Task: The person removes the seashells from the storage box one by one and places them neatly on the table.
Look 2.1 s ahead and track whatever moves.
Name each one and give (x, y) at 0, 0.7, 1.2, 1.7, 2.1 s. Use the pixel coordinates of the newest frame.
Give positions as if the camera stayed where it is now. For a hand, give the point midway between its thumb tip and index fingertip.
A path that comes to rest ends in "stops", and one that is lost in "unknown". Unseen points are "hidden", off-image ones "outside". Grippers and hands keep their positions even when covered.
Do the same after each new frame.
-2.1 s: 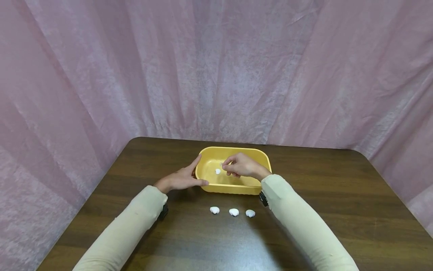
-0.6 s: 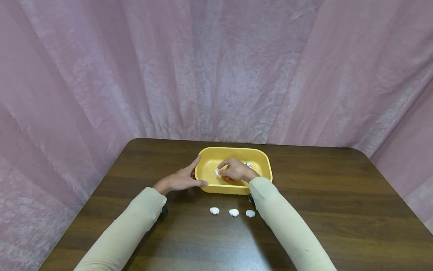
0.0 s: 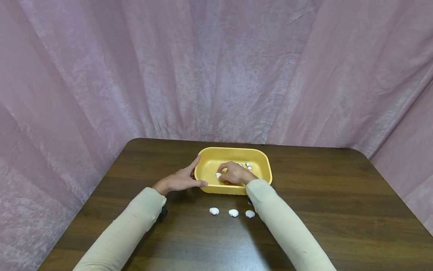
white ribbed seashell: (219, 175) (222, 180) (228, 175) (235, 175) (241, 172)
right hand: (216, 176) (221, 181) (225, 177) (234, 176) (240, 174)

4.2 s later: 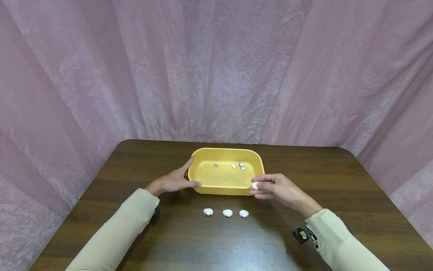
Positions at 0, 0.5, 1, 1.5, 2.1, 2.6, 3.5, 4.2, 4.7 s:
white ribbed seashell: (256, 186) (260, 193) (262, 200) (260, 206) (260, 210) (259, 211) stops
right hand: (251, 184) (255, 192) (257, 200) (256, 206) (256, 209) (255, 211) (257, 214) (257, 212) (259, 194)

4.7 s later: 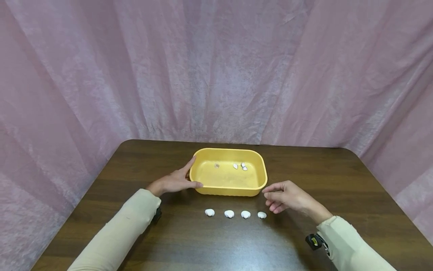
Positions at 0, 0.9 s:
right hand: (260, 195) (231, 168)

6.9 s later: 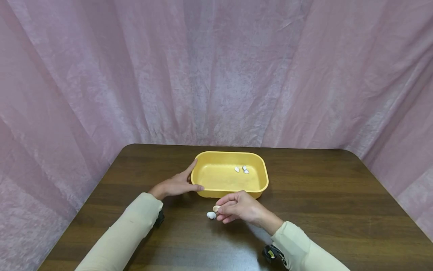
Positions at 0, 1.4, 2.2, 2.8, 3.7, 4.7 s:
small tan seashell: (216, 209) (215, 226) (211, 227) stops
right hand: (214, 210) (212, 225) (209, 227) stops

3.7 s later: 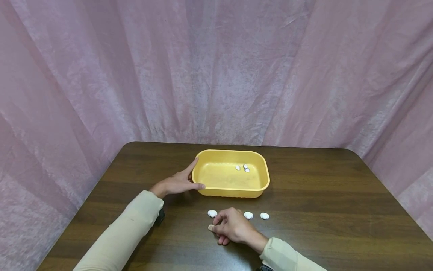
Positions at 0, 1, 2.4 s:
right hand: (209, 228) (209, 226) (240, 187)

